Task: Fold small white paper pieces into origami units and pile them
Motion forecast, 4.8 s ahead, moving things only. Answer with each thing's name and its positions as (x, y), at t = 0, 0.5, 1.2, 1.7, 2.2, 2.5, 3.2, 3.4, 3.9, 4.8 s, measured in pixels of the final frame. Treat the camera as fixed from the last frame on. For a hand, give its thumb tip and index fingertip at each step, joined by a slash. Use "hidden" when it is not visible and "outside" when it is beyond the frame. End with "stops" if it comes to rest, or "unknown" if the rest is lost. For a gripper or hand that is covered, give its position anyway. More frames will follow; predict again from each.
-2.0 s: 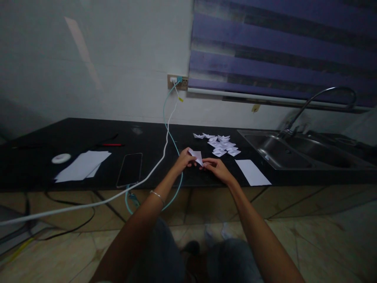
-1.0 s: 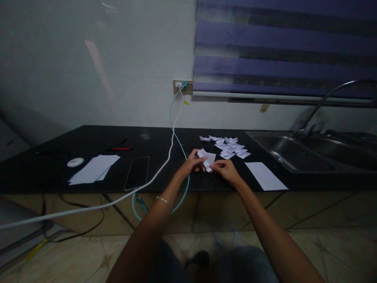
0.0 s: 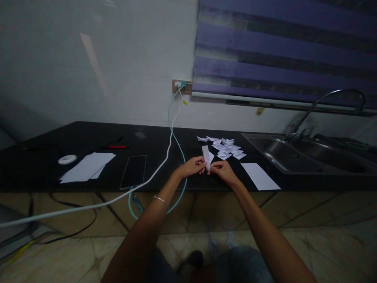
white folded origami paper: (208, 157) (207, 155) (206, 154) (209, 156) (204, 159) (205, 165) (204, 166) (205, 166) stops
left hand: (208, 164)/(207, 168) (208, 163)/(205, 170) (208, 162)/(205, 167) (208, 161)/(206, 171) (205, 157)/(206, 162) (205, 162)/(206, 168) (205, 164)/(207, 171) (207, 165)/(208, 172) (210, 163)/(209, 167) (211, 168)/(209, 169)
right hand: (209, 169)/(209, 173) (209, 165)/(207, 172) (208, 165)/(207, 166) (209, 166)/(211, 172) (207, 167)/(206, 173) (212, 161)/(211, 167) stops

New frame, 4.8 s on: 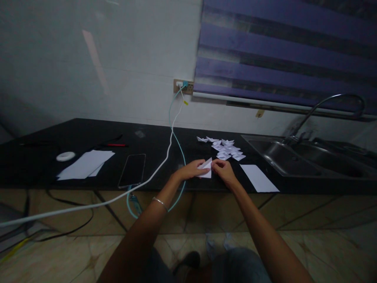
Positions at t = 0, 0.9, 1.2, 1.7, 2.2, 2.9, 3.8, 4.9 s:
white folded origami paper: (206, 168) (206, 171) (207, 170) (208, 173) (209, 173) (213, 168) stops
left hand: (211, 169)/(208, 170) (207, 163)/(204, 170) (207, 163)/(205, 169) (208, 167)/(206, 171) (210, 168)/(206, 172) (213, 176)/(207, 176) (212, 175)/(206, 175) (211, 173)/(214, 171)

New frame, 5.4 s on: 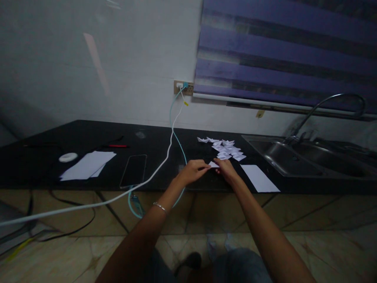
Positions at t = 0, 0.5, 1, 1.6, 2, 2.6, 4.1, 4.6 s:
white folded origami paper: (213, 165) (208, 159) (208, 161) (206, 158) (205, 161) (203, 163) (207, 163) (206, 163)
left hand: (208, 169)/(211, 168) (206, 160)/(205, 160) (210, 165)/(210, 163) (206, 159)/(205, 165) (205, 161)/(205, 166) (206, 165)/(206, 167) (204, 154)/(206, 165) (210, 162)/(209, 167)
right hand: (214, 159)/(215, 164) (211, 162)/(210, 158) (211, 163)/(214, 162) (209, 167)/(209, 161) (208, 168)/(209, 164) (204, 166)/(209, 165) (212, 162)/(209, 159) (215, 162)/(214, 155)

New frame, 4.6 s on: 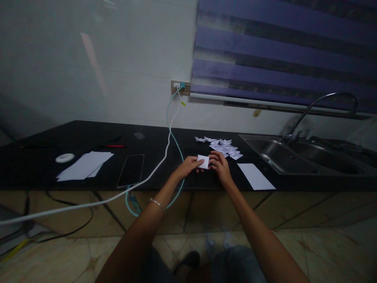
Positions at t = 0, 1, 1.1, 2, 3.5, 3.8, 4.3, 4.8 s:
left hand: (206, 161)/(206, 166) (205, 164)/(204, 157) (205, 162)/(204, 158) (198, 165)/(204, 157) (203, 159)/(203, 165) (203, 157)/(202, 163) (204, 159)/(203, 162) (206, 160)/(200, 171)
right hand: (212, 161)/(211, 154) (209, 160)/(209, 163) (209, 160)/(208, 162) (206, 163)/(205, 175) (203, 166)/(206, 178) (202, 167)/(207, 179) (205, 164)/(208, 177) (207, 161)/(208, 172)

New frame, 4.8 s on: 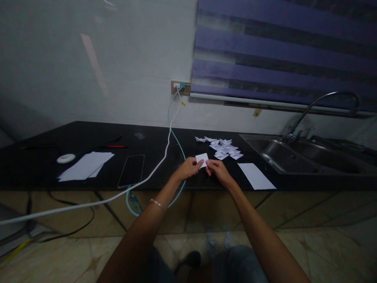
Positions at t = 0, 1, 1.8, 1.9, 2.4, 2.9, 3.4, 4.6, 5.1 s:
left hand: (206, 160)/(200, 171) (203, 160)/(202, 152) (202, 156)/(201, 156) (203, 157)/(200, 157) (203, 158)/(203, 156) (204, 158)/(203, 158) stops
right hand: (207, 161)/(208, 172) (209, 161)/(210, 159) (211, 160)/(209, 158) (211, 160)/(210, 158) (211, 159)/(210, 152) (208, 161)/(206, 160) stops

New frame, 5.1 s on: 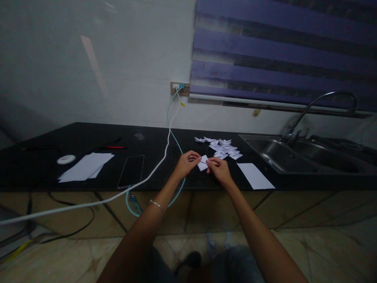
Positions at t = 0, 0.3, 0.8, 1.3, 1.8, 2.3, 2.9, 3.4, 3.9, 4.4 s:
left hand: (203, 160)/(200, 158) (205, 164)/(202, 166) (204, 163)/(200, 168) (202, 160)/(200, 167) (204, 165)/(202, 166) (203, 160)/(202, 161) (202, 159)/(202, 161) (202, 158)/(200, 161) (204, 161)/(204, 160) (205, 163)/(204, 159)
right hand: (207, 161)/(205, 162) (206, 163)/(204, 163) (205, 164)/(203, 164) (206, 163)/(205, 163) (206, 164)/(205, 164) (207, 161)/(204, 159) (208, 161)/(205, 161) (207, 162)/(205, 162) (207, 163)/(207, 158) (209, 161)/(209, 155)

